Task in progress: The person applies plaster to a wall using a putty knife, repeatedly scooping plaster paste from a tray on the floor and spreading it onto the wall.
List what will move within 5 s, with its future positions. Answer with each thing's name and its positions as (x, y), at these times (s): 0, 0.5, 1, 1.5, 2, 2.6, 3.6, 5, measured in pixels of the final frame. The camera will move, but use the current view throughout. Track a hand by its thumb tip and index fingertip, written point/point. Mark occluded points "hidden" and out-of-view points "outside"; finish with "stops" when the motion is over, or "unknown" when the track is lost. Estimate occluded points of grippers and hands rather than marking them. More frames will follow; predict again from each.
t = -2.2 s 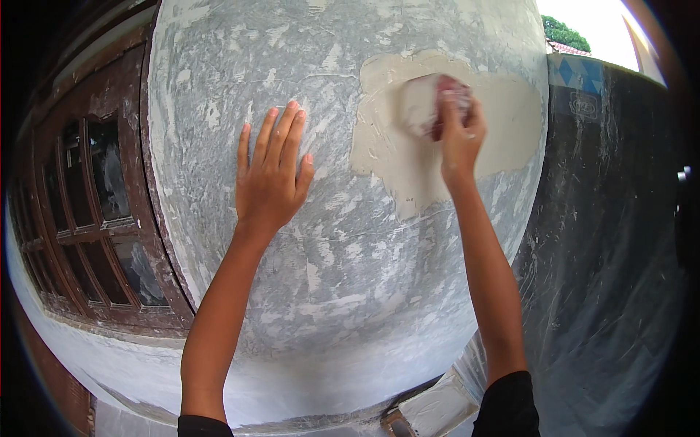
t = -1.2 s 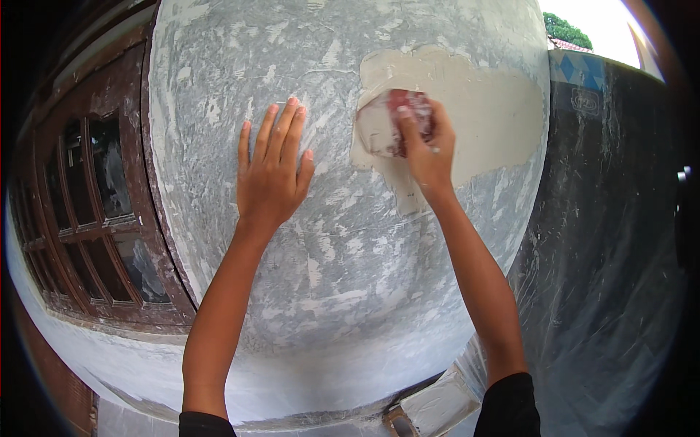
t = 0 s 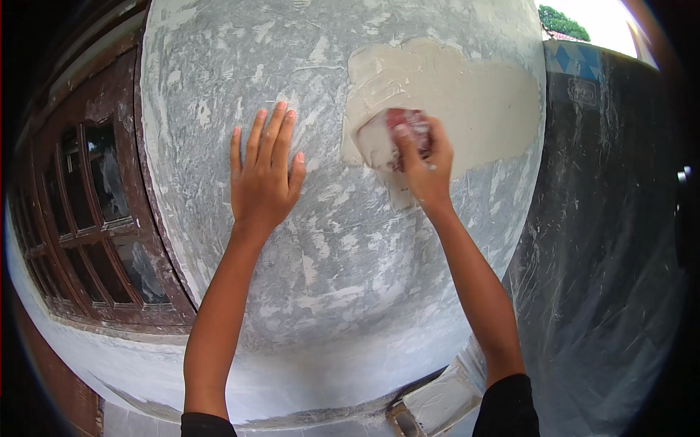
red plaster-stained putty knife: (394, 139) (452, 131) (385, 128) (394, 94) (377, 113) (411, 124) (419, 140) (495, 148)
right hand: (420, 124)/(424, 120) (459, 123)/(458, 122) (406, 112)/(413, 106) (411, 84)/(423, 77) (403, 94)/(411, 86) (420, 115)/(429, 108) (436, 131)/(445, 123) (500, 140)/(501, 140)

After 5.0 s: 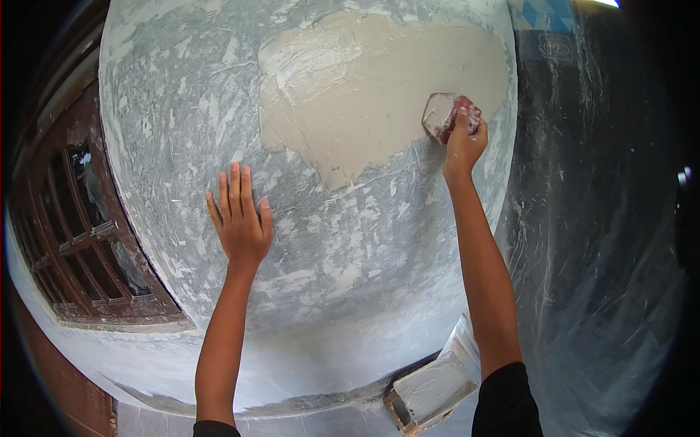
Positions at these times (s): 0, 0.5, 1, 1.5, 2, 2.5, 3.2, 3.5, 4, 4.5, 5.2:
red plaster-stained putty knife: (450, 117) (460, 130) (463, 157) (449, 306) (440, 396) (424, 405) (415, 407) (410, 410) (419, 406) (422, 407) (434, 349)
left hand: (258, 201)/(242, 169) (259, 206)/(245, 175) (264, 224)/(250, 195) (333, 328)/(329, 306) (380, 399)/(381, 393) (396, 420)/(395, 413) (406, 420)/(402, 409) (405, 422)/(402, 410) (403, 423)/(403, 410) (400, 423)/(400, 410) (381, 363)/(382, 349)
right hand: (453, 107)/(457, 107) (463, 119)/(463, 119) (471, 149)/(472, 148) (460, 304)/(458, 299) (445, 390)/(446, 390) (426, 401)/(428, 401) (419, 406)/(420, 401) (414, 410)/(415, 404) (419, 402)/(419, 402) (423, 399)/(421, 400) (441, 354)/(438, 347)

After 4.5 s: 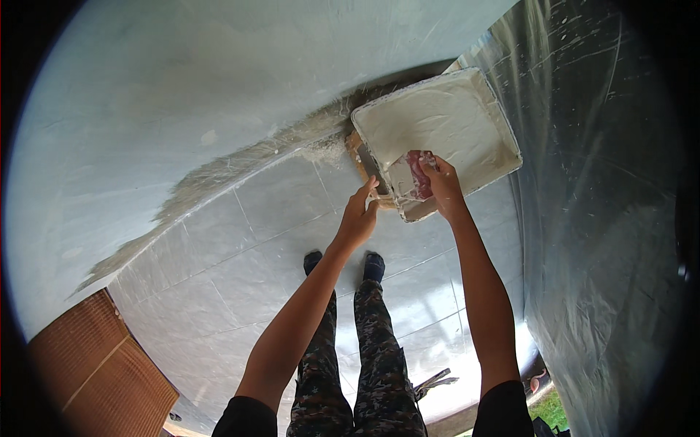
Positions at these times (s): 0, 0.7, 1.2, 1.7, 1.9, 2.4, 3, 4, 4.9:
red plaster-stained putty knife: (417, 174) outside hidden hidden hidden hidden hidden hidden hidden
left hand: (374, 203)/(374, 175) (252, 25)/outside unknown
right hand: (421, 159)/(414, 158) (585, 38)/(555, 3) unknown

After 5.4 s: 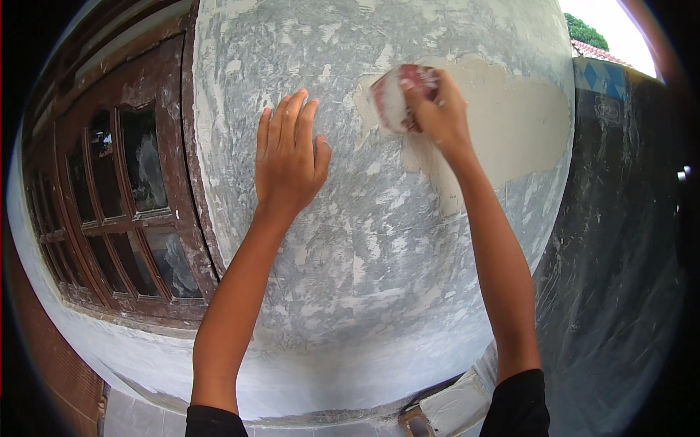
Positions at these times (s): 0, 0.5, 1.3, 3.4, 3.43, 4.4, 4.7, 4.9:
red plaster-stained putty knife: (404, 97) (446, 96) (445, 90) (468, 124) (462, 125) (457, 148) (409, 114) (437, 94)
left hand: (318, 137)/(316, 101) (324, 141)/(322, 100) (323, 144)/(320, 102) (321, 148)/(319, 108) stops
right hand: (422, 76)/(437, 69) (444, 83)/(451, 83) (431, 78)/(437, 79) (469, 109)/(466, 111) (474, 108)/(469, 110) (478, 129)/(480, 127) (433, 94)/(440, 92) (438, 79)/(439, 82)

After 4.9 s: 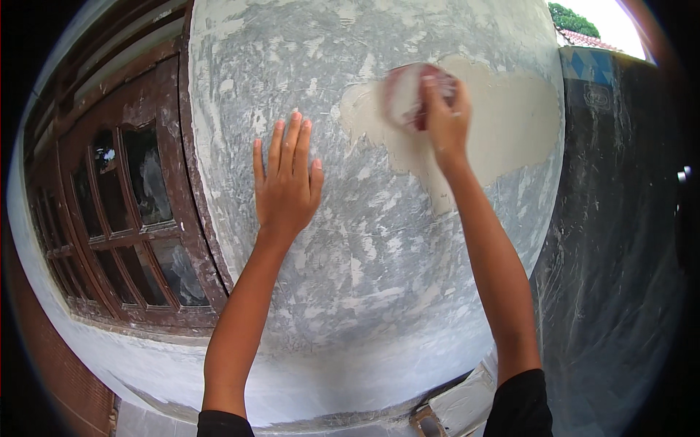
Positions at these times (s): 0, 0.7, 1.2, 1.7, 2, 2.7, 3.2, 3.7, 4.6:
red plaster-stained putty knife: (420, 96) (410, 96) (386, 120) (419, 122) (414, 140) (430, 154) (488, 188) (481, 359) (453, 418)
left hand: (313, 161)/(308, 122) (313, 164)/(305, 124) (316, 173)/(309, 134) (322, 188)/(314, 151) (322, 196)/(312, 159) (327, 221)/(313, 188) (335, 253)/(322, 225) (400, 365)/(395, 346) (437, 436)/(434, 428)
right hand: (420, 81)/(421, 84) (422, 80)/(425, 82) (416, 89)/(416, 90) (432, 109)/(437, 105) (433, 124)/(437, 120) (439, 144)/(446, 135) (502, 181)/(499, 180) (492, 352)/(488, 351) (455, 418)/(456, 415)

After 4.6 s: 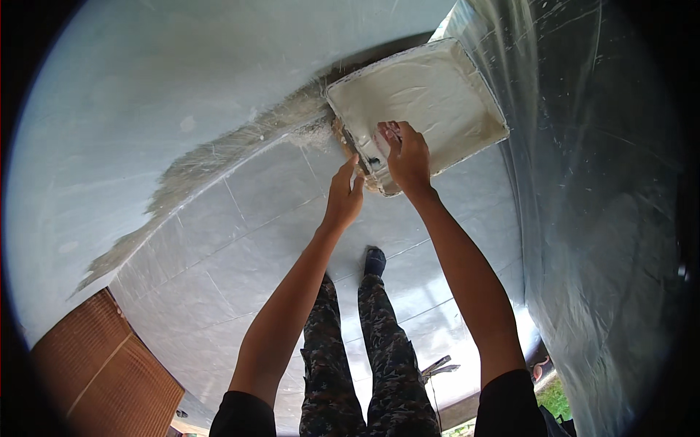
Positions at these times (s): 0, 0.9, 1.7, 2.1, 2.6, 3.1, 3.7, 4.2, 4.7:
red plaster-stained putty knife: (388, 138) (384, 151) (407, 124) outside hidden hidden hidden hidden hidden
left hand: (359, 176)/(354, 155) (364, 188)/(361, 160) (330, 179)/(323, 149) (163, 83)/(150, 36) unknown
right hand: (392, 138)/(395, 130) (385, 146)/(387, 139) (419, 111)/(411, 102) (522, 10)/outside unknown

